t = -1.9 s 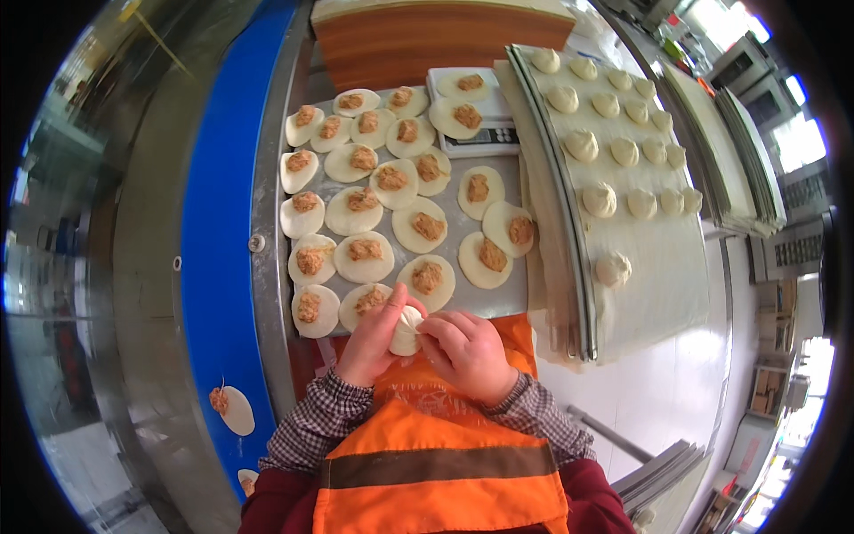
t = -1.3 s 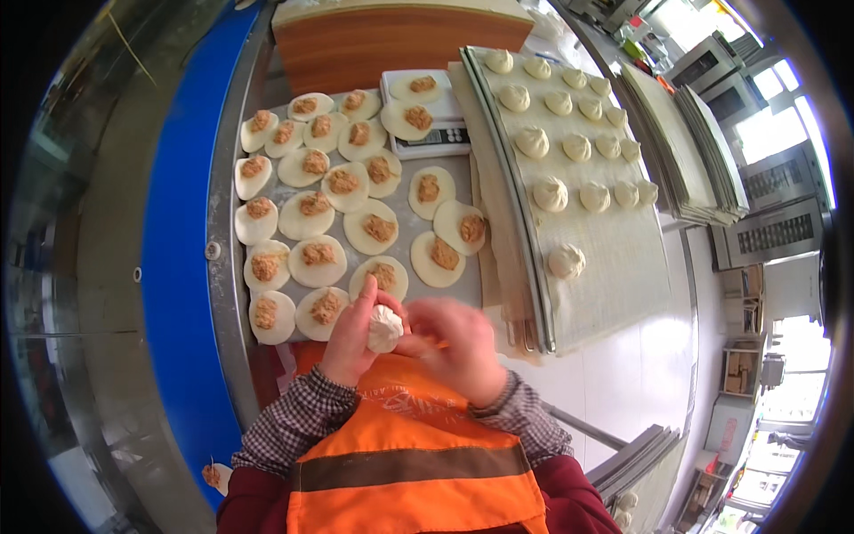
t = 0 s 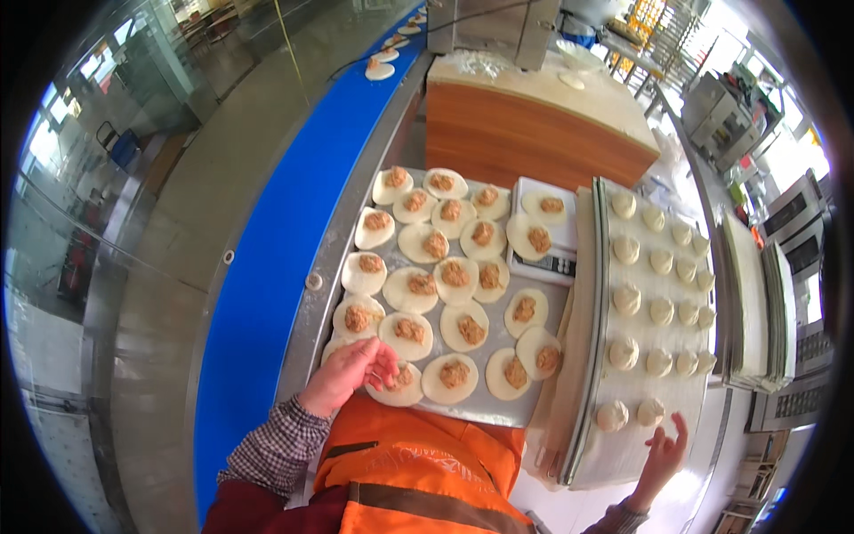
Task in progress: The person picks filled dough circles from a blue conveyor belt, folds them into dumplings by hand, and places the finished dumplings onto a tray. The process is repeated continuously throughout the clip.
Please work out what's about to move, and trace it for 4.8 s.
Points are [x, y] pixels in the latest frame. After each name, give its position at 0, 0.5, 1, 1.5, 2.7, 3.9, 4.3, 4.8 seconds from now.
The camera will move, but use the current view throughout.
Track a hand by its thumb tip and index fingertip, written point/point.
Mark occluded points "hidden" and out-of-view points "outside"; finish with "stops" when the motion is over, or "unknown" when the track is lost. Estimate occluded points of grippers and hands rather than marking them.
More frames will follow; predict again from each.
meat-filled dough circle dumpling: [380, 71] [380, 71] [380, 71] [353, 101] [397, 326] [427, 390] [429, 394] [431, 398]
left hand: [373, 339]/[393, 361] [318, 132]/[330, 147] [320, 98]/[320, 115] [327, 128]/[325, 127] [380, 307]/[396, 298] [439, 381]/[447, 368] [439, 392]/[453, 371] [436, 404]/[446, 385]
right hand: [656, 434]/[678, 414] [615, 385]/[618, 373] [600, 360]/[602, 355] [589, 366]/[592, 358] [452, 327]/[453, 315] [452, 389]/[456, 380] [455, 391]/[456, 380] [448, 397]/[452, 387]

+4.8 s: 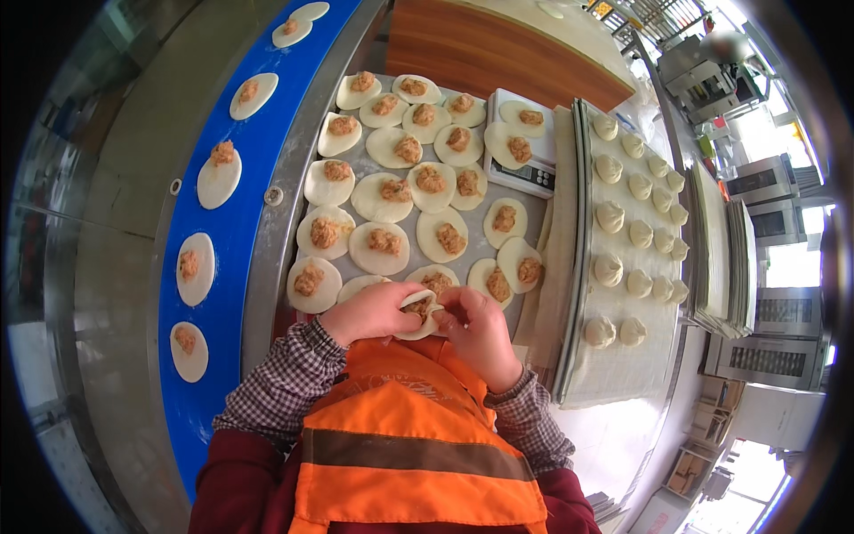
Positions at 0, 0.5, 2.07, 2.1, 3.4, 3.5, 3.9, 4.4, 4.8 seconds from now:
meat-filled dough circle dumpling: [419, 315] [413, 322] [410, 311] [407, 310] [412, 330] [414, 326] [416, 330] [420, 328] [446, 338]
left hand: [422, 322]/[429, 301] [413, 329]/[424, 306] [402, 279]/[422, 294] [397, 279]/[418, 294] [418, 306]/[425, 313] [426, 323]/[435, 317] [428, 306]/[435, 312] [420, 277]/[435, 316] [441, 286]/[466, 321]
right hand: [436, 313]/[439, 301] [433, 324]/[437, 309] [428, 324]/[434, 315] [427, 324]/[432, 316] [429, 342]/[437, 326] [430, 342]/[438, 327] [430, 344]/[437, 333] [430, 342]/[440, 326] [449, 355]/[457, 343]

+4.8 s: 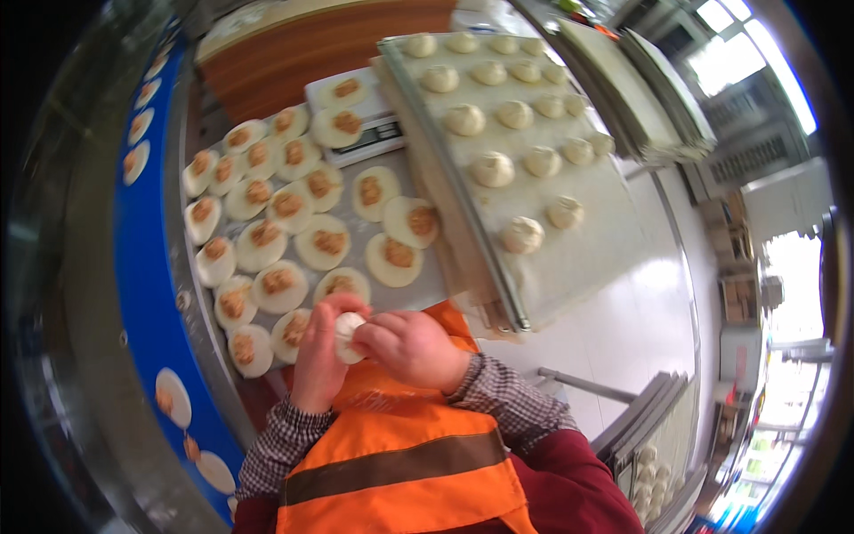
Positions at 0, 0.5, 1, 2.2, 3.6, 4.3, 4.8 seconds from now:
meat-filled dough circle dumpling: [350, 336] [519, 284] [597, 204] stops
meat-filled dough circle: [135, 163] [135, 163] [135, 163] [140, 379] [328, 376] [326, 369] [321, 367]
left hand: [314, 295]/[362, 310] [461, 207]/[502, 211] [228, 308]/[277, 313] [176, 384]/[157, 376] [352, 359]/[355, 339] [358, 356]/[358, 327] [355, 356]/[357, 328]
right hand: [364, 349]/[361, 335] [506, 306]/[524, 246] [591, 211]/[593, 187] [462, 220]/[453, 200] [360, 349]/[355, 337] [360, 342]/[359, 331] [363, 338]/[362, 325]

